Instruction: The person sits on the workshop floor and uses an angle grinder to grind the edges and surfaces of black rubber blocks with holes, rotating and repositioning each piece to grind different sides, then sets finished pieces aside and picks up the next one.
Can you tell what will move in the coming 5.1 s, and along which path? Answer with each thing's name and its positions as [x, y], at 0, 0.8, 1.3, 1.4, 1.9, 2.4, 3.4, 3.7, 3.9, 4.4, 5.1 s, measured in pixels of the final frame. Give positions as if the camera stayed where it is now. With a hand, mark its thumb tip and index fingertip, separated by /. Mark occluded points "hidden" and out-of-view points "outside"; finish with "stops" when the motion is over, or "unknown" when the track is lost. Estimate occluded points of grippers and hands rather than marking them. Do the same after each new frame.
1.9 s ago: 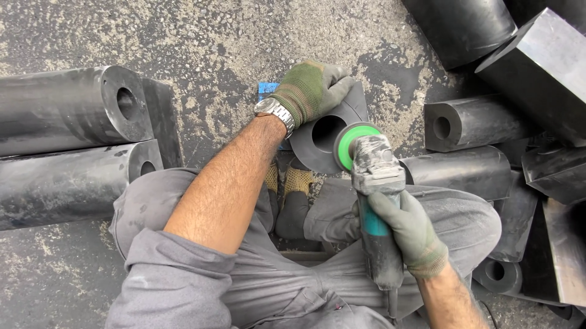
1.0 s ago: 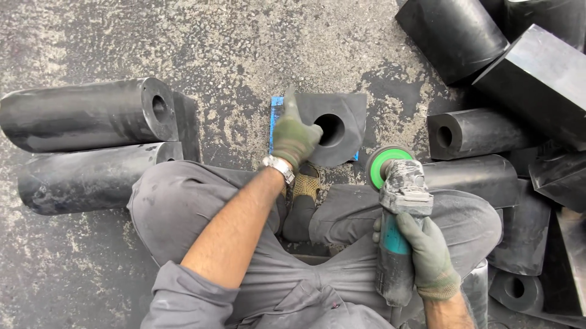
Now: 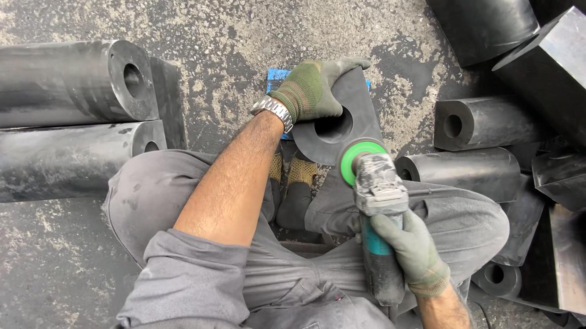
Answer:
teal angle grinder with green disc: [379, 213] [405, 205] [400, 210] [382, 219] [377, 217] [364, 213] [406, 218] [399, 192] [411, 208] [421, 213] [398, 196]
left hand: [333, 115]/[369, 60] [332, 115]/[369, 62] [332, 115]/[367, 61] [333, 116]/[366, 61] [333, 115]/[367, 60] [333, 115]/[367, 62] [329, 114]/[365, 62] [332, 114]/[366, 62] [330, 115]/[363, 65] [328, 115]/[361, 62] [356, 81]/[352, 68]
right hand: [382, 215]/[372, 205] [400, 206]/[386, 201] [395, 211]/[383, 205] [383, 218]/[373, 208] [379, 218]/[371, 206] [365, 217]/[359, 205] [401, 212]/[387, 211] [400, 190]/[384, 195] [410, 198]/[392, 199] [425, 207]/[404, 202] [398, 205]/[386, 195]

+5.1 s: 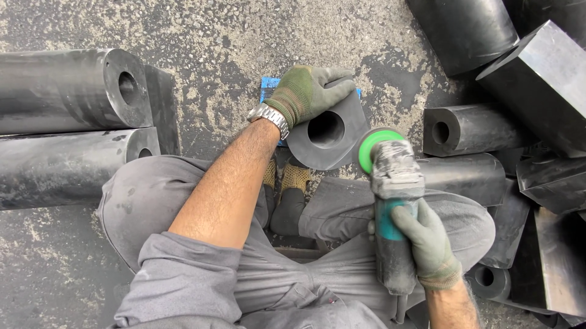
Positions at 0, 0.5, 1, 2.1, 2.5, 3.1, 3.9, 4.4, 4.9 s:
teal angle grinder with green disc: [395, 201] [383, 214] [371, 216] [361, 211] [374, 210] [376, 212] [372, 223] [417, 221] [359, 230]
right hand: [395, 209]/[383, 200] [384, 221]/[375, 207] [376, 224]/[368, 204] [361, 223]/[353, 203] [380, 216]/[369, 203] [377, 221]/[365, 207] [377, 229]/[365, 214] [410, 231]/[398, 214] [348, 238]/[341, 218]

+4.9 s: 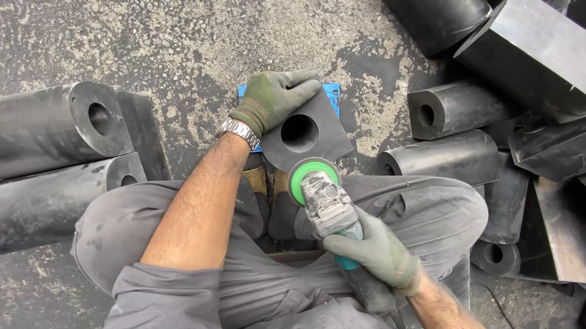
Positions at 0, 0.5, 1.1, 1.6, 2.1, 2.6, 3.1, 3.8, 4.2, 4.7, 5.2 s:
teal angle grinder with green disc: [341, 232] [350, 233] [367, 221] [367, 213] [368, 209] [372, 210] [370, 202] [332, 225] [347, 221] [343, 232] [358, 225]
right hand: [329, 242]/[323, 221] [344, 239]/[339, 225] [353, 231]/[346, 222] [352, 224]/[345, 217] [355, 220]/[347, 214] [359, 219]/[351, 215] [358, 211]/[349, 207] [329, 226]/[323, 213] [339, 218]/[331, 208] [337, 231]/[330, 220] [350, 228]/[342, 219]

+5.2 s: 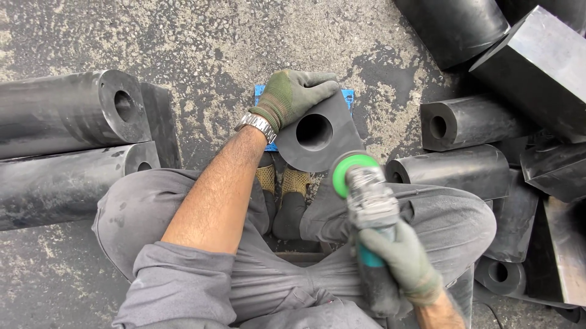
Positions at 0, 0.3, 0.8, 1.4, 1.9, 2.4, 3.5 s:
teal angle grinder with green disc: [373, 228] [346, 235] [461, 207] [469, 212] [465, 208] [469, 211] [478, 221]
black rubber block with hole: [318, 129] [319, 129] [325, 139] [319, 128] [326, 134] [335, 133] [266, 97]
left hand: [335, 89]/[331, 80] [335, 88]/[331, 79] [348, 102]/[339, 90] [384, 183]/[374, 173] [352, 83]/[341, 71] [322, 156]/[318, 121] [230, 68]/[212, 74]
right hand: [365, 231]/[356, 221] [339, 242]/[333, 228] [474, 203]/[448, 189] [495, 208]/[457, 193] [490, 201]/[454, 189] [493, 206]/[459, 193] [497, 216]/[465, 199]

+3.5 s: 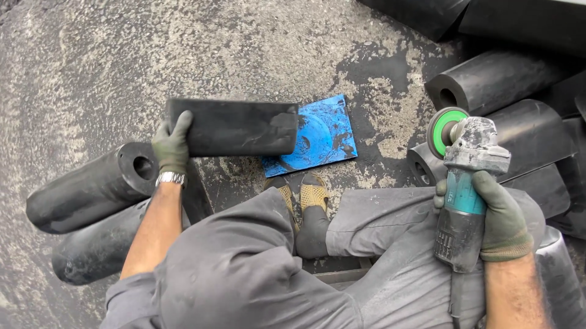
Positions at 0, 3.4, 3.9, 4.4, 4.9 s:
teal angle grinder with green disc: [467, 185] hidden hidden hidden [384, 191]
black rubber block with hole: [233, 128] [2, 261] [7, 255] [7, 250] outside
left hand: [190, 116]/[184, 125] outside outside/[17, 315] [18, 298]/[18, 304] outside

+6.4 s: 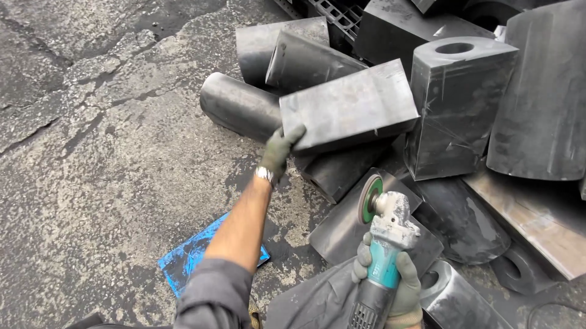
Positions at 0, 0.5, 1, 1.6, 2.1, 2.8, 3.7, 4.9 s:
teal angle grinder with green disc: [386, 251] [399, 250] [381, 258] [383, 263] [362, 280] outside outside outside
black rubber block with hole: [349, 108] [310, 133] [296, 143] [180, 251] [194, 284] [202, 272] [192, 293] [204, 287]
left hand: [302, 129]/[299, 128] [280, 162]/[275, 164] [273, 152]/[267, 166] [200, 227]/[160, 216] [224, 290]/[202, 274] [228, 304]/[216, 282] [185, 279]/[181, 253] [191, 281]/[180, 253]
right hand: [408, 254]/[366, 237] [420, 259]/[379, 236] [402, 266]/[365, 244] [399, 274]/[363, 251] [379, 282]/[348, 269] outside outside outside

